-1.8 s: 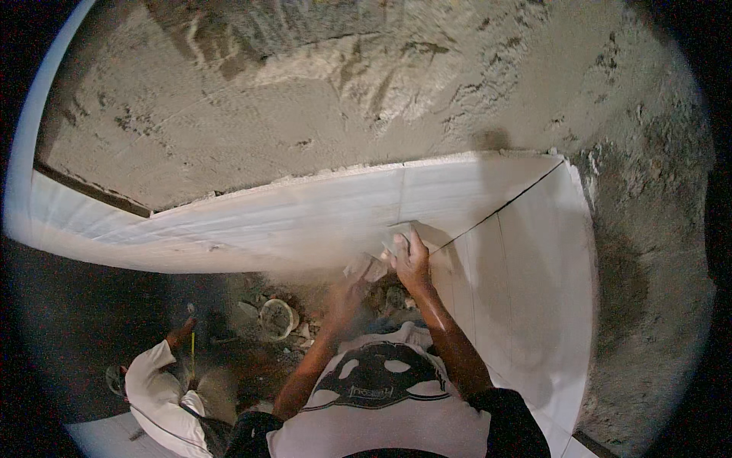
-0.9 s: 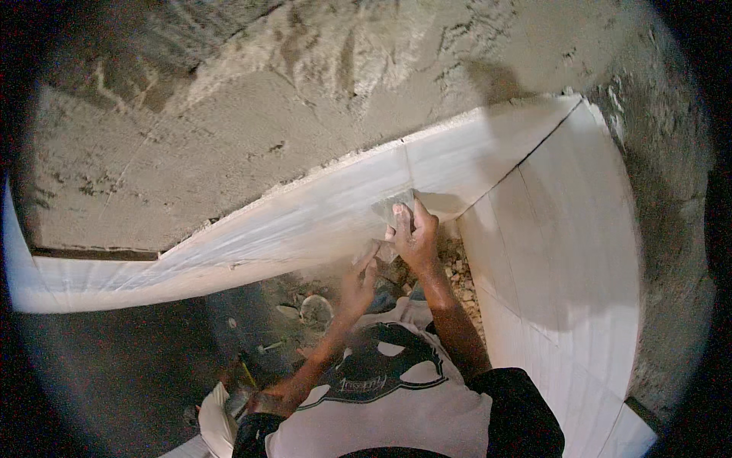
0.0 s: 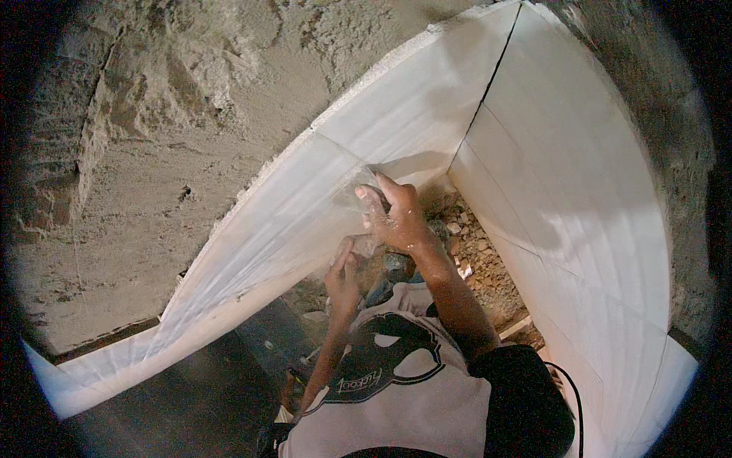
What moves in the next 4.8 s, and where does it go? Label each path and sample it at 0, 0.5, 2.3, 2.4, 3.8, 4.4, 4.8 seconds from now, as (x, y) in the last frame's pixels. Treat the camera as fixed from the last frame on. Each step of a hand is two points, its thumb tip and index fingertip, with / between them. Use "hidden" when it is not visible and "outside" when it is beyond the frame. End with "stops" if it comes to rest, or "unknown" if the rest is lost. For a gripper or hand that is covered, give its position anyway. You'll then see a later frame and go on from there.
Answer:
paintbrush with pale wooden handle: (368, 189) (365, 185) (349, 191) (346, 190) (351, 185) (352, 189) (346, 181)
left hand: (351, 257)/(348, 242) (345, 258)/(346, 245) (346, 252)/(349, 243) (345, 254)/(348, 245) (343, 254)/(343, 247) (343, 260)/(347, 260) (341, 256)/(343, 253)
right hand: (358, 193)/(363, 191) (355, 193)/(361, 187) (333, 198)/(337, 176) (330, 200)/(335, 177) (340, 191)/(345, 181) (335, 193)/(342, 178) (330, 187)/(334, 168)

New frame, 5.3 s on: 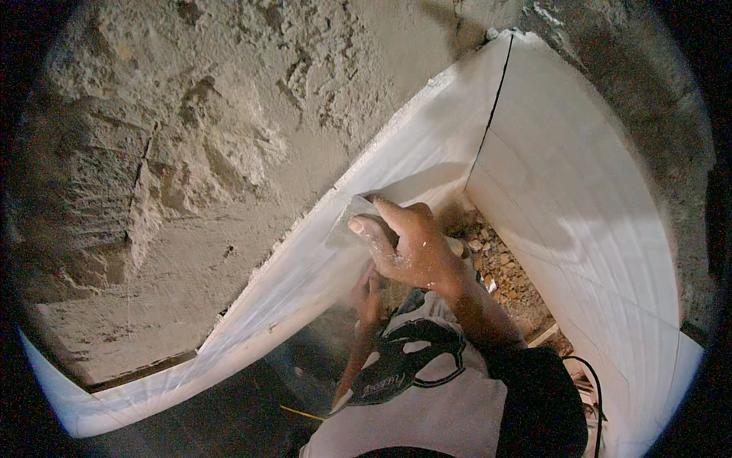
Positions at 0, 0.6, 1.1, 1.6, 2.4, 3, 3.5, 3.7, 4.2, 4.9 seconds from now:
paintbrush with pale wooden handle: (368, 216) (362, 215) (359, 217) (386, 219) (402, 211) (388, 218) (392, 216) (391, 216) (385, 215) (385, 219)
metal putty knife: hidden hidden hidden (348, 292) (294, 278) (286, 281) stops
left hand: (373, 275)/(373, 266) (371, 275)/(373, 265) (373, 277)/(372, 272) (339, 296)/(337, 279) (287, 316)/(273, 292) (281, 319)/(267, 292) (284, 320)/(268, 293) (285, 320)/(267, 293) stops
right hand: (356, 226)/(359, 209) (348, 228)/(349, 202) (343, 229)/(345, 206) (379, 223)/(378, 224) (392, 212)/(395, 208) (376, 222)/(380, 219) (378, 220)/(383, 220) (378, 220)/(385, 220) (370, 221)/(378, 215) (370, 226)/(374, 218)

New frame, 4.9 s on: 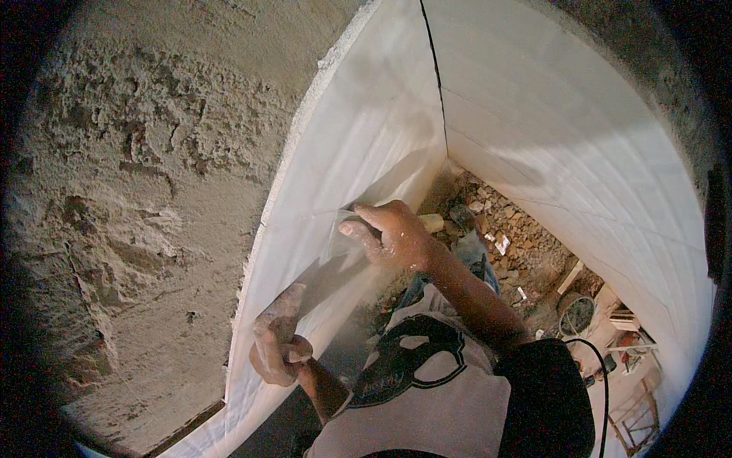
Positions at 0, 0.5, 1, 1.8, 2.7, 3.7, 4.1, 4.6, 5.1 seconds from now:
paintbrush with pale wooden handle: (357, 221) (356, 220) (341, 225) (401, 215) (399, 187) (395, 188) stops
metal putty knife: (281, 313) (282, 313) (283, 313) (278, 312) (261, 320) (248, 338) (259, 331) (249, 335) (256, 335)
left hand: (293, 352)/(265, 329) (293, 355)/(263, 330) (288, 362)/(266, 342) (276, 347)/(250, 327) (262, 351)/(238, 331) (251, 377)/(231, 360) (265, 369)/(239, 348) (253, 375)/(230, 361) (260, 374)/(237, 358)
right hand: (342, 234)/(346, 222) (344, 229)/(349, 222) (333, 232)/(337, 225) (398, 220)/(399, 216) (383, 190)/(388, 180) (377, 191)/(386, 173) stops

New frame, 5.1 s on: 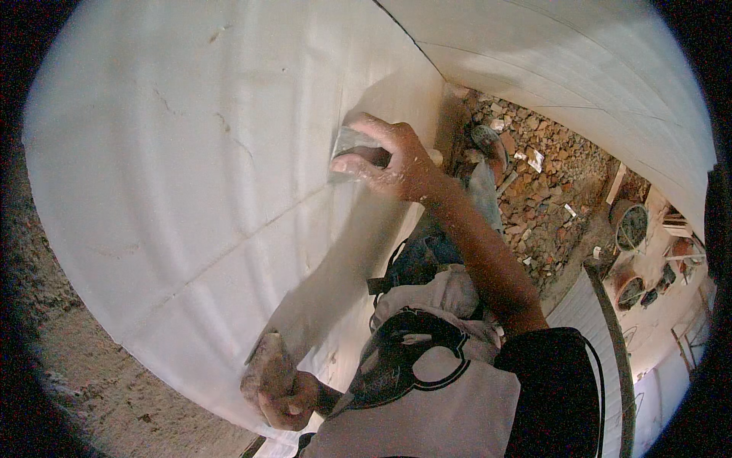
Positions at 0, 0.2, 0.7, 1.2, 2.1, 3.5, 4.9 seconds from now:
paintbrush with pale wooden handle: (363, 150) (372, 143) (363, 149) (356, 153) (361, 155) (358, 218) (355, 206)
metal putty knife: (270, 366) (268, 363) (268, 364) (270, 364) (271, 363) (272, 355) (267, 392)
left hand: (284, 406)/(258, 395) (283, 408)/(256, 396) (285, 408)/(259, 397) (286, 407)/(257, 393) (286, 405)/(261, 387) (287, 403)/(263, 391) (274, 420)/(257, 411)
right hand: (337, 163)/(346, 136) (342, 160)/(351, 129) (337, 164)/(346, 135) (334, 166)/(342, 134) (331, 169)/(340, 142) (343, 244)/(333, 196) (337, 215)/(344, 201)

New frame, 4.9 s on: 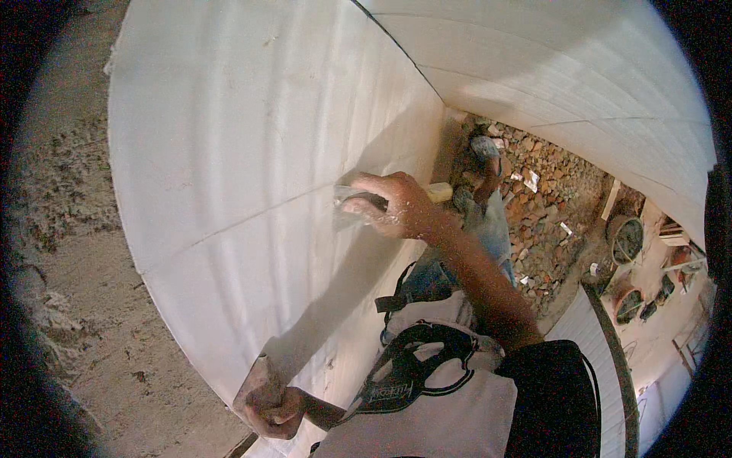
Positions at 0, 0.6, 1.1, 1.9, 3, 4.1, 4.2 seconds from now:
paintbrush with pale wooden handle: (364, 200) (352, 224) (352, 229) (344, 227) (305, 247) (367, 214) (371, 214)
left hand: (265, 417)/(247, 407) (273, 424)/(241, 411) (269, 420)/(242, 408) (271, 421)/(243, 409) (273, 414)/(245, 403) (262, 421)/(234, 408) (258, 424)/(232, 410)
right hand: (346, 206)/(353, 196) (339, 233)/(343, 220) (337, 233)/(342, 220) (331, 234)/(332, 220) (292, 260)/(297, 236) (349, 223)/(348, 207) (354, 221)/(354, 207)

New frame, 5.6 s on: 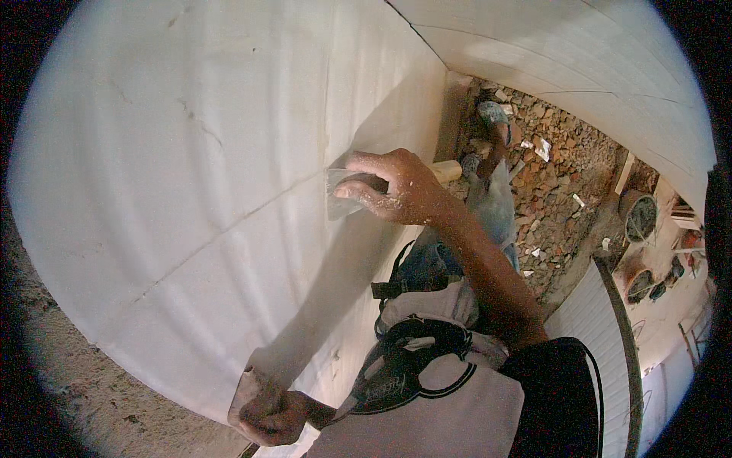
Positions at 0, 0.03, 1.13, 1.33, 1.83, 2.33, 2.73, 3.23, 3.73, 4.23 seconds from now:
paintbrush with pale wooden handle: (359, 185) (358, 185) (371, 110) (364, 108) (363, 106) (359, 129) (321, 109) (320, 39) (419, 80) (444, 149)
metal putty knife: (255, 396) (254, 396) (260, 389) (258, 387) (257, 390) (260, 388) (266, 384) (269, 369) (266, 353) (389, 228)
left hand: (264, 423)/(243, 420) (265, 422)/(243, 419) (264, 406)/(251, 407) (265, 408)/(248, 408) (268, 410)/(243, 412) (276, 415)/(259, 409) (277, 390)/(249, 409) (276, 378)/(249, 390) (278, 369)/(252, 373) (416, 237)/(401, 205)
right hand: (345, 192)/(348, 179) (345, 190)/(349, 177) (346, 121)/(348, 107) (343, 114)/(347, 105) (344, 106)/(349, 96) (338, 131)/(346, 119) (295, 124)/(306, 105) (263, 55)/(280, 44) (408, 99)/(407, 72) (437, 151)/(433, 135)

